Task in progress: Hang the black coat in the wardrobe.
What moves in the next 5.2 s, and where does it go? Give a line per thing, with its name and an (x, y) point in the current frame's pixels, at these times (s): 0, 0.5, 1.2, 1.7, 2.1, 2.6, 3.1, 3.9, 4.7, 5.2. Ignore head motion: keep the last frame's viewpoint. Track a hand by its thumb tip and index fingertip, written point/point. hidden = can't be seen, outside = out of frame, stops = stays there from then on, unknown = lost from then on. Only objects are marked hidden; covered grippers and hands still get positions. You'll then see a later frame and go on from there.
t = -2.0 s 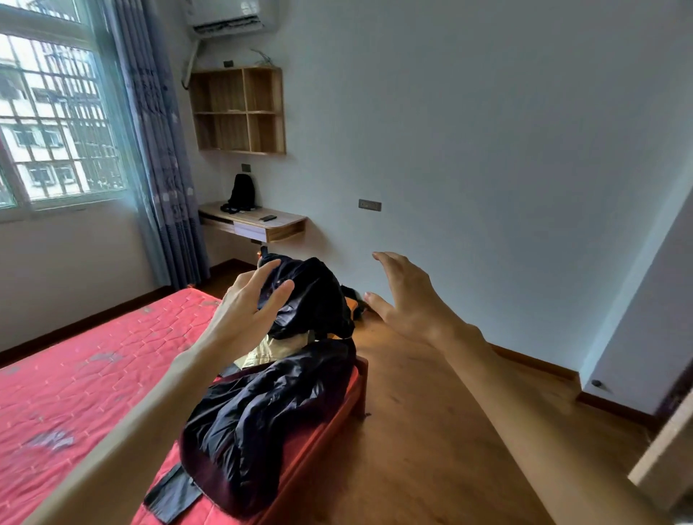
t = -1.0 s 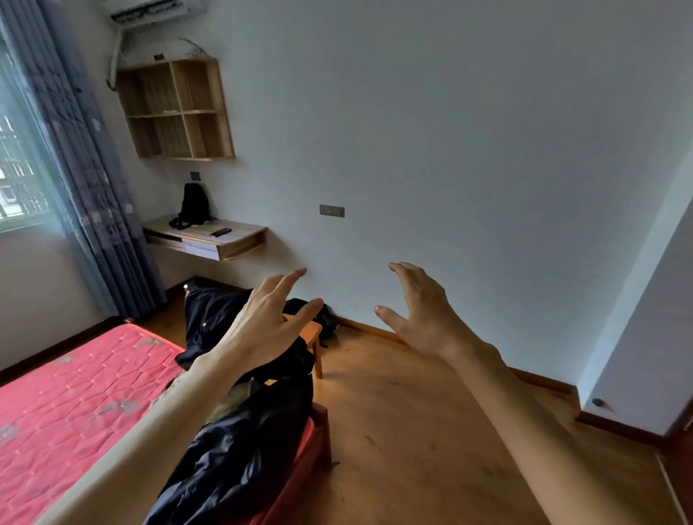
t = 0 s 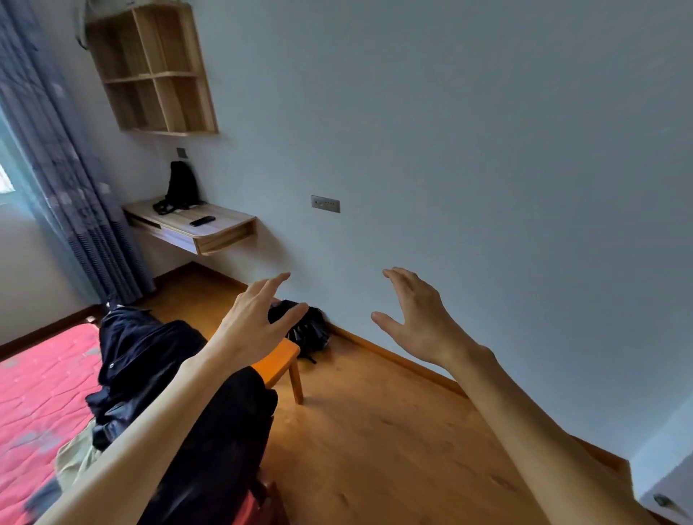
black coat: (211, 411) (211, 411) (211, 411) (211, 411) (211, 411) (162, 395) (158, 378) (167, 289) (209, 256) (221, 224)
left hand: (305, 301)/(288, 267) (278, 280)/(250, 260) (156, 298)/(132, 286) (127, 326)/(104, 324) (122, 342)/(101, 358) (117, 347)/(107, 358) (97, 327)/(50, 356) (61, 243)/(24, 217) (161, 146)/(170, 121) (228, 231)/(179, 208)
right hand: (372, 310)/(384, 267) (331, 285)/(328, 253) (219, 268)/(211, 248) (155, 291)/(143, 280) (140, 332)/(125, 332) (152, 336)/(128, 340) (160, 327)/(131, 315) (146, 232)/(155, 227) (179, 210)/(178, 196) (214, 146)/(240, 151)

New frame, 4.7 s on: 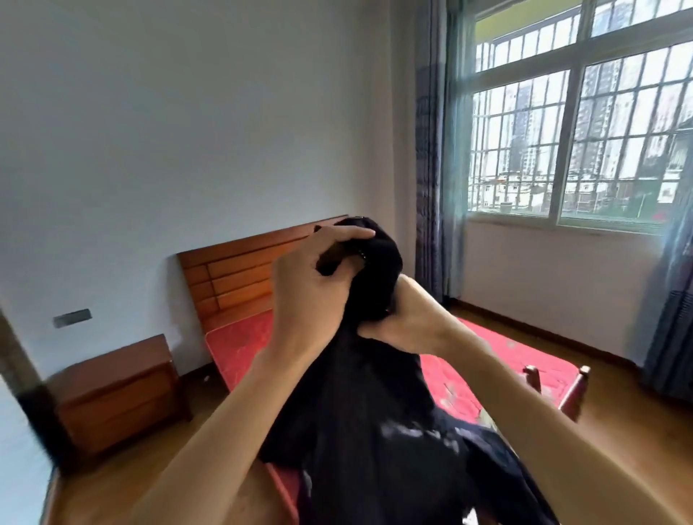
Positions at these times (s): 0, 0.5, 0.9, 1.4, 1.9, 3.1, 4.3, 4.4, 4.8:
black coat: (363, 406) (521, 401) outside outside (448, 482) outside outside outside outside
left hand: (352, 258)/(374, 232) (483, 424)/(470, 336) outside/(692, 470) (573, 340)/(591, 371) (525, 343)/(505, 377) outside outside outside outside
right hand: (363, 333)/(370, 319) (613, 286)/(632, 331) unknown

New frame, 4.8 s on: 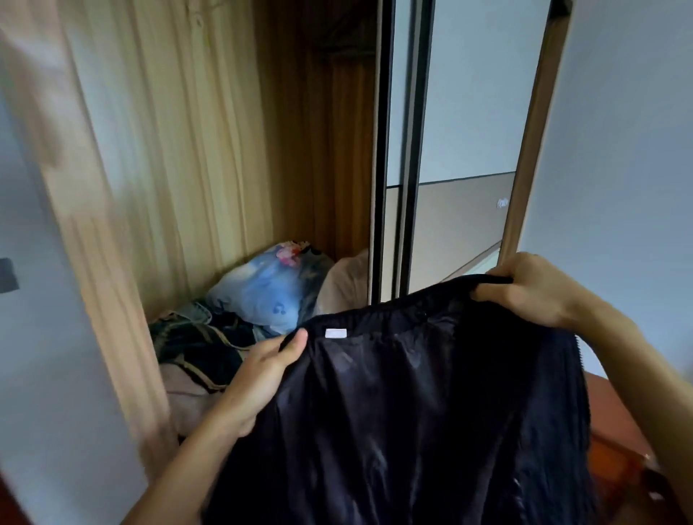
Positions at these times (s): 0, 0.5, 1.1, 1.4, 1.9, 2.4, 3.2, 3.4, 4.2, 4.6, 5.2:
black coat: (412, 411) (317, 262) (255, 172) (239, 147) (180, 122) (153, 108) (194, 138) (205, 160) (307, 327) (396, 396) (538, 467)
blue hanger: hidden outside outside outside outside outside (236, 4) (268, 48) (447, 258) (568, 340) (525, 375)
left hand: (305, 332)/(325, 347) (255, 147)/(280, 176) (187, 9)/(216, 40) outside/(254, 33) outside outside outside outside/(177, 25) (289, 167)/(302, 172) (397, 247)/(398, 242) (527, 308)/(504, 309)
right hand: (473, 290)/(494, 309) (331, 144)/(342, 190) (258, 58)/(252, 96) outside outside outside outside outside (446, 187)/(416, 205) (550, 288)/(572, 327) (502, 320)/(516, 277)

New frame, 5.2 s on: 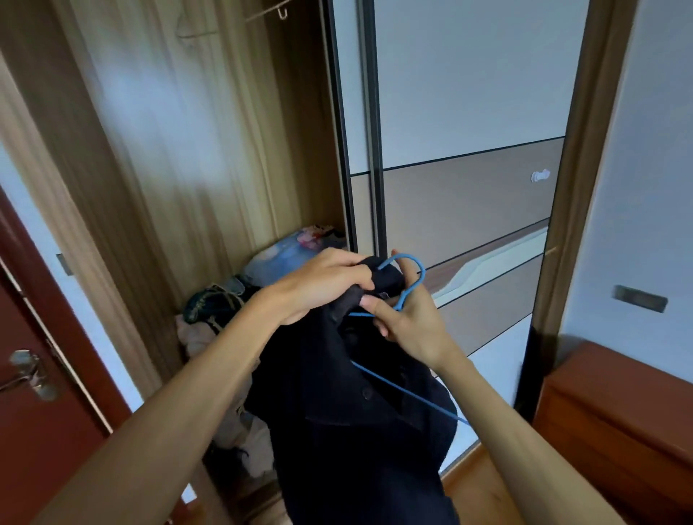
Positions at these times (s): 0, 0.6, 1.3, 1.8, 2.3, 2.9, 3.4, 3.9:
black coat: (352, 417) (259, 444) (292, 440) (296, 405) (314, 401) (299, 400) (305, 397) (264, 390)
blue hanger: (384, 346) (342, 365) (298, 334) (250, 349) (257, 337) (248, 343) (245, 342) (205, 307)
left hand: (372, 287)/(373, 287) (351, 312)/(325, 320) (284, 287)/(273, 315) (247, 310)/(224, 337) (259, 305)/(244, 318) (282, 322)/(264, 304) (273, 311)/(255, 318) (254, 273)/(230, 284)
right hand: (362, 297)/(379, 259) (356, 271)/(349, 275) (317, 397)/(310, 371) (343, 287)/(360, 290) (363, 297)/(381, 287) (331, 273)/(333, 279) (340, 302)/(344, 303) (313, 216)/(295, 253)

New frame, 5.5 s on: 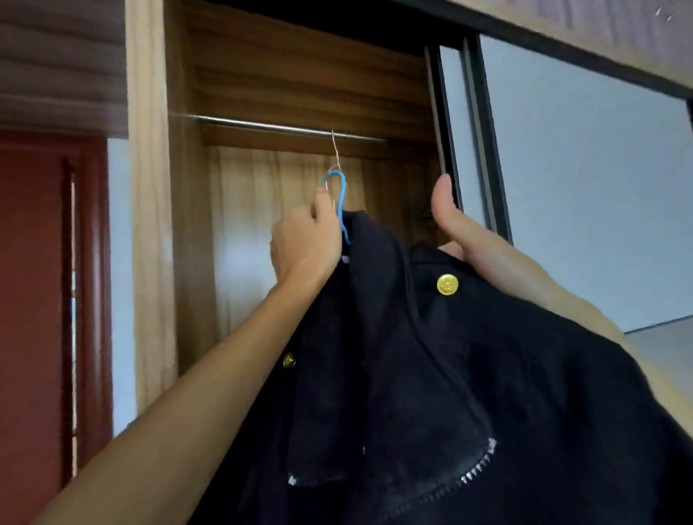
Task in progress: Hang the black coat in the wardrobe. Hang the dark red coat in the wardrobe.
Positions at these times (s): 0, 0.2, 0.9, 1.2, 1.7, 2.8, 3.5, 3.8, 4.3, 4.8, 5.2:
black coat: (417, 395) (366, 338) (271, 260) (260, 247) (254, 272) (253, 339) (253, 339) hidden hidden hidden hidden
blue hanger: (342, 233) (290, 189) (266, 140) (258, 133) (257, 153) (233, 143) hidden hidden hidden hidden hidden
left hand: (316, 186)/(336, 229) (272, 177)/(280, 203) (252, 146)/(250, 143) (256, 128)/(254, 134) (247, 163)/(241, 163) (309, 392)/(278, 353) outside unknown
right hand: (432, 187)/(416, 208) (339, 146)/(325, 210) (282, 126)/(268, 150) (260, 106)/(252, 132) (256, 144)/(252, 162) (346, 337)/(357, 321) outside unknown

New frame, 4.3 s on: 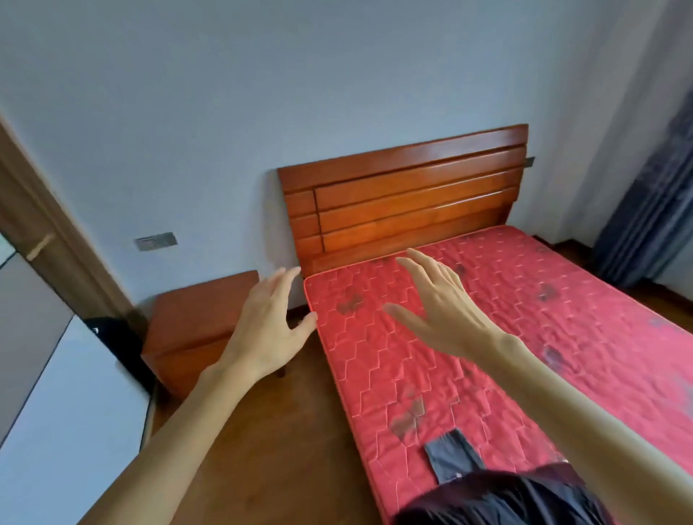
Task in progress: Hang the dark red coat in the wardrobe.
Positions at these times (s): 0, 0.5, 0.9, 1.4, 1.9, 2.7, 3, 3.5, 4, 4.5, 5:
dark red coat with dark lining: (504, 501) (504, 501) (504, 501) (504, 501) (504, 501) outside outside outside (653, 368) (588, 330) (509, 336)
left hand: (316, 311)/(297, 264) (432, 306)/(430, 264) (582, 401)/(589, 353) outside outside outside outside outside outside (600, 258)/(594, 224) (433, 212)/(467, 189)
right hand: (386, 305)/(399, 258) (502, 327)/(536, 295) outside outside outside outside outside outside outside (638, 349)/(653, 340) (584, 273)/(588, 261)

